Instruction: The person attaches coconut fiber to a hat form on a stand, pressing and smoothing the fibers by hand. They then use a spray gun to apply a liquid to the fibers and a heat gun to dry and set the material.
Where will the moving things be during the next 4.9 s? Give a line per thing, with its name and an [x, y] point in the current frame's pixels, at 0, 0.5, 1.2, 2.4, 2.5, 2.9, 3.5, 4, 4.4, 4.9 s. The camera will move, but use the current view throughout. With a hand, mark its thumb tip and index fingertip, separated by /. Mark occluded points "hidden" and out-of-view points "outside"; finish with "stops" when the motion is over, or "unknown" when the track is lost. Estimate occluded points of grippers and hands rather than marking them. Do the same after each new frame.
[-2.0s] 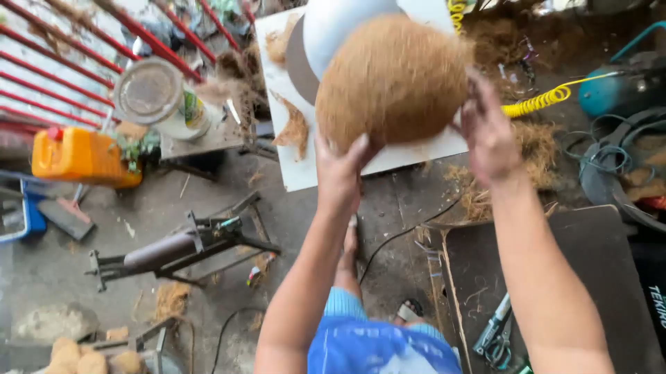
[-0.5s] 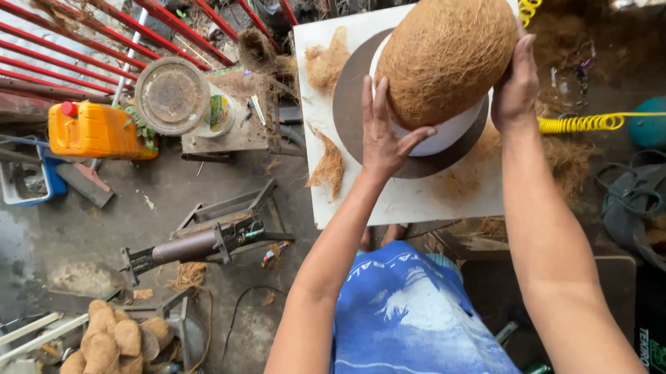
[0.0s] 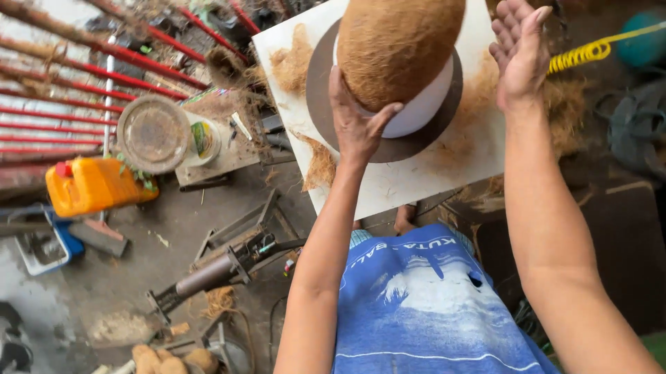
brown coconut fiber hat form: [400, 47] [391, 57] [397, 58] [396, 70] stops
tuft of coconut fiber: [470, 114] [470, 114] [470, 114] [551, 108] [556, 113] [550, 117] outside outside [558, 151] [520, 151]
left hand: [400, 105]/[334, 69] [392, 112]/[325, 60] [392, 113]/[329, 58] [545, 148]/[544, 81] [539, 137]/[546, 96] [520, 132]/[534, 89] [460, 147]/[472, 128] [606, 152]/[572, 105] [526, 137]/[527, 144] [516, 155]/[496, 127]
right hand: [549, 15]/outside [453, 48]/outside [469, 59]/[477, 22] [540, 120]/[541, 115] [552, 116]/[552, 108] [549, 123]/[545, 104] outside outside [565, 122]/[564, 117] [521, 139]/[523, 130]

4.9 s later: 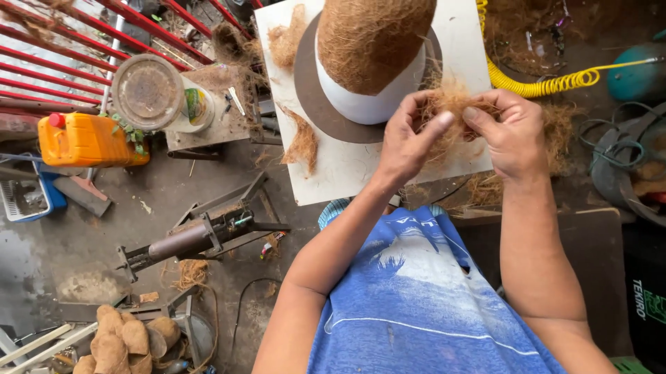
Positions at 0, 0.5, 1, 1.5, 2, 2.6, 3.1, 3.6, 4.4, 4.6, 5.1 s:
tuft of coconut fiber: [450, 109] [409, 125] [381, 139] [438, 166] [439, 129] [356, 134] [433, 168] [422, 149] [364, 142] [349, 141] [336, 155]
left hand: [448, 115]/[440, 93] [409, 122]/[410, 121] [379, 143]/[378, 147] [307, 151]/[311, 158] [336, 154]/[333, 152] [360, 136]/[362, 134] [296, 136]/[294, 143] [321, 167]/[330, 162] [366, 143]/[367, 124] [366, 151]/[364, 120] [353, 162]/[351, 117]
right hand: [463, 110]/[465, 101] [421, 126]/[428, 104] [387, 156]/[384, 146] [459, 161]/[464, 152] [448, 127]/[455, 127] [385, 139]/[388, 132] [458, 153]/[461, 146] [450, 137]/[453, 139] [376, 148]/[382, 125] [359, 149]/[366, 142] [360, 151]/[362, 147]

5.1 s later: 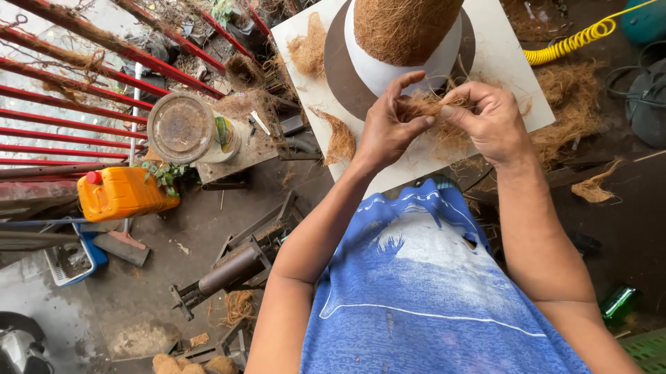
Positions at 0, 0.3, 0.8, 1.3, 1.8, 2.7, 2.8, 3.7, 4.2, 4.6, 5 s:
brown coconut fiber hat form: [406, 28] [406, 28] [406, 28] [406, 28] [406, 28] [406, 28] [406, 28] outside outside outside outside
white stand with round brown base: [395, 73] [395, 73] [395, 73] [395, 73] [395, 73] [395, 73] [395, 73] [414, 70] [415, 29] [409, 15] [404, 21]
tuft of coconut fiber: [429, 106] [435, 101] [438, 23] [440, 7] outside [429, 10] [438, 4] hidden hidden hidden hidden
left hand: [434, 121]/[424, 75] [438, 112]/[422, 66] [426, 35]/[405, 9] [443, 24]/outside [446, 23]/outside [427, 21]/outside [432, 19]/outside [379, 115]/[357, 114] [389, 86]/[371, 87] [400, 63]/[381, 66] [402, 58]/[379, 67]
right hand: [441, 107]/[441, 103] [442, 104]/[444, 95] [454, 20]/[462, 17] [454, 1]/outside [444, 8]/outside outside outside [482, 65]/[481, 49] [493, 1]/outside outside outside

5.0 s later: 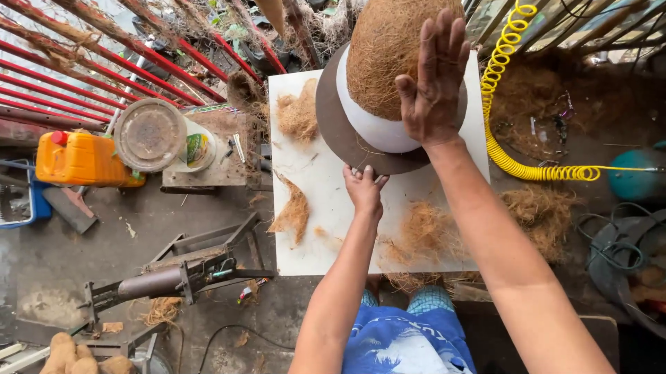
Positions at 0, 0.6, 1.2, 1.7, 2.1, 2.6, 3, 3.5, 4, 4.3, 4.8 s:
brown coconut fiber hat form: [401, 57] [413, 55] [424, 39] [366, 115] stops
loose clump of coconut fiber: [421, 233] [421, 233] [421, 233] [421, 233] [421, 233] [421, 233] [421, 233] [422, 228] [418, 217] [422, 225] [565, 203]
left hand: [367, 167]/[348, 162] [421, 119]/[386, 83] [419, 81]/[417, 59] [341, 159]/[320, 135] [398, 264]/[387, 237] [389, 267]/[388, 248] [376, 272]/[366, 241] [428, 269]/[403, 214] [408, 232]/[422, 215] [404, 230]/[413, 224] [390, 224]/[379, 190]
right hand: [402, 82]/[430, 26] [460, 72]/[465, 63] [448, 55]/[457, 51] [508, 98]/[509, 91] [461, 242]/[455, 222] [443, 239]/[441, 210] [446, 234]/[439, 222] [414, 232]/[408, 230] [423, 235]/[411, 198] [440, 231]/[432, 229] [595, 210]/[567, 185]

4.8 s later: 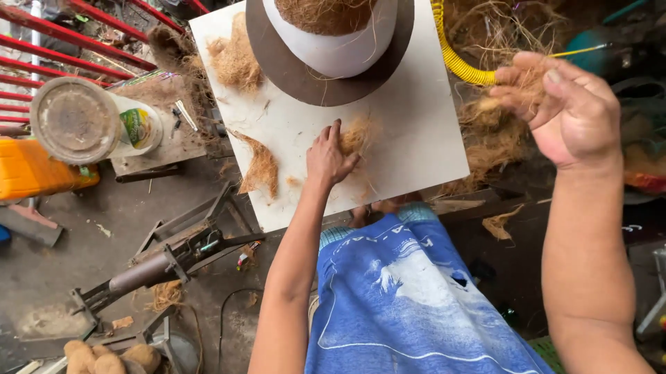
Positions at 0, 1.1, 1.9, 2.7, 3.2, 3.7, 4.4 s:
loose clump of coconut fiber: [520, 88] [346, 107] [364, 124] [307, 123] [288, 121] [279, 99] [271, 39]
left hand: [358, 154]/[339, 122] [333, 118]/[325, 112] [245, 131]/[253, 134] [308, 150]/[312, 122] [260, 129]/[260, 125] [264, 117]/[253, 80] [269, 49]/[249, 6]
right hand: [547, 80]/[518, 62] [361, 126]/[367, 111] [352, 115]/[362, 102] [300, 122]/[308, 120] [284, 140]/[282, 107] [281, 110]/[284, 78] [276, 33]/[275, 34]

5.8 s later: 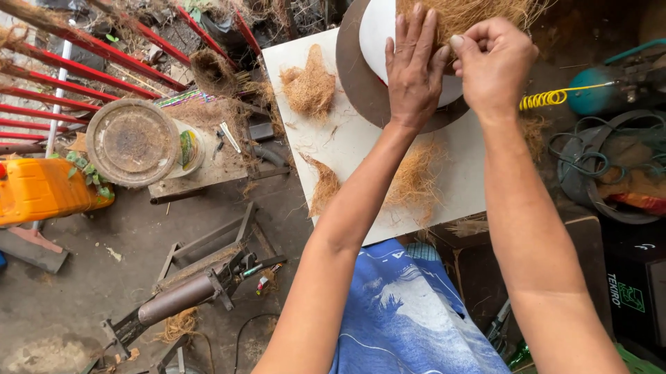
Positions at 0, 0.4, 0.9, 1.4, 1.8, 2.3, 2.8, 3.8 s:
brown coconut fiber hat form: [463, 21] [468, 24] [462, 16] [464, 9] [465, 6] outside outside [458, 4]
loose clump of coconut fiber: [468, 23] [478, 25] [472, 19] [479, 9] [481, 12] outside outside [477, 4]
left hand: [446, 49]/[433, 16] [443, 52]/[415, 15] [421, 31]/[418, 22] [440, 48]/[426, 14] [407, 48]/[399, 33] [420, 28]/[419, 23] [427, 22]/[419, 16] [444, 46]/[428, 10]
right hand: [453, 34]/[460, 42] [462, 57]/[455, 37] [451, 51]/[447, 31] [468, 47]/[462, 42] [478, 44]/[486, 38] [434, 19]/[432, 11] [433, 12]/[440, 11] outside

